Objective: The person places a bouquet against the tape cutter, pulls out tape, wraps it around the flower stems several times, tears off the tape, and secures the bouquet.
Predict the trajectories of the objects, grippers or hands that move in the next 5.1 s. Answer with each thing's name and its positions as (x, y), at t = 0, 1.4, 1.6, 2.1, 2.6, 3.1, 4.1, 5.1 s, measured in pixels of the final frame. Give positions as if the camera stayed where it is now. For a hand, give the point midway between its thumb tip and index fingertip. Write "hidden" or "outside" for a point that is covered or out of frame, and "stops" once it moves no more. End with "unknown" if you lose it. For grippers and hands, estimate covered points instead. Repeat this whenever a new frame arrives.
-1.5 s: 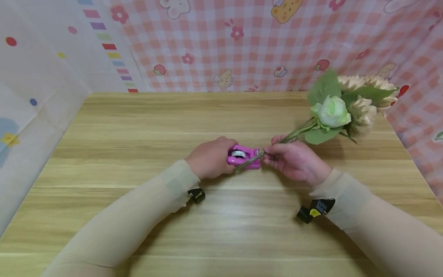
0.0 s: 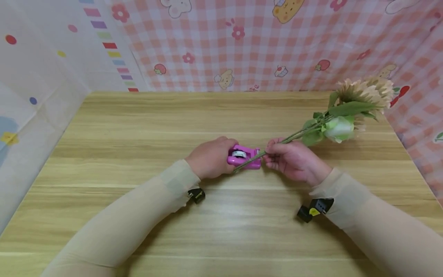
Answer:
right hand: (264, 149) (264, 146) (266, 145) stops

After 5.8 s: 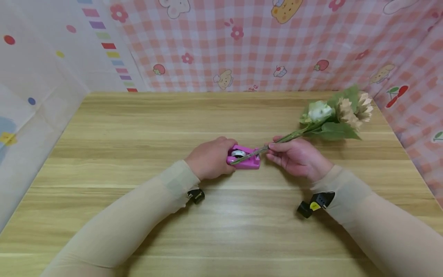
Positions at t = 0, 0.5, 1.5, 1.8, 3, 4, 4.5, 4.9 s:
artificial flower bouquet: (323, 122) (317, 119) (319, 117) (321, 119) (327, 118) (335, 121) (321, 110) (320, 108)
right hand: (267, 144) (263, 139) (264, 142) (265, 143) (279, 141) (260, 149) stops

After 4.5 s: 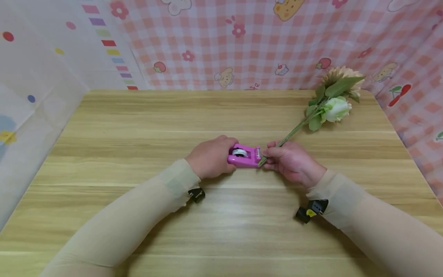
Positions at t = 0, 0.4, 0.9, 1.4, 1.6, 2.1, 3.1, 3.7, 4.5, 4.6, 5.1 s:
artificial flower bouquet: (323, 109) (322, 107) (322, 106) (321, 105) (321, 105) (322, 106) (321, 105) (321, 105) (325, 108) (325, 108) (328, 102)

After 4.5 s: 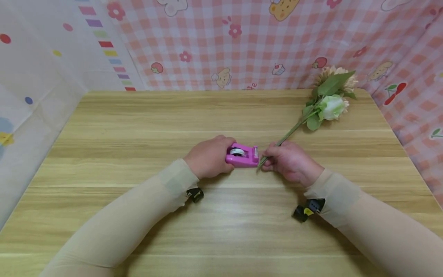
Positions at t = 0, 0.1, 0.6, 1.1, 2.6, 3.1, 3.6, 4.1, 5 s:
artificial flower bouquet: (320, 107) (321, 107) (324, 100) (326, 105) (326, 94) (309, 94) (305, 98) (302, 99) (296, 111)
right hand: (261, 153) (262, 152) (262, 146) (263, 142) (264, 150) (263, 157) (265, 157) stops

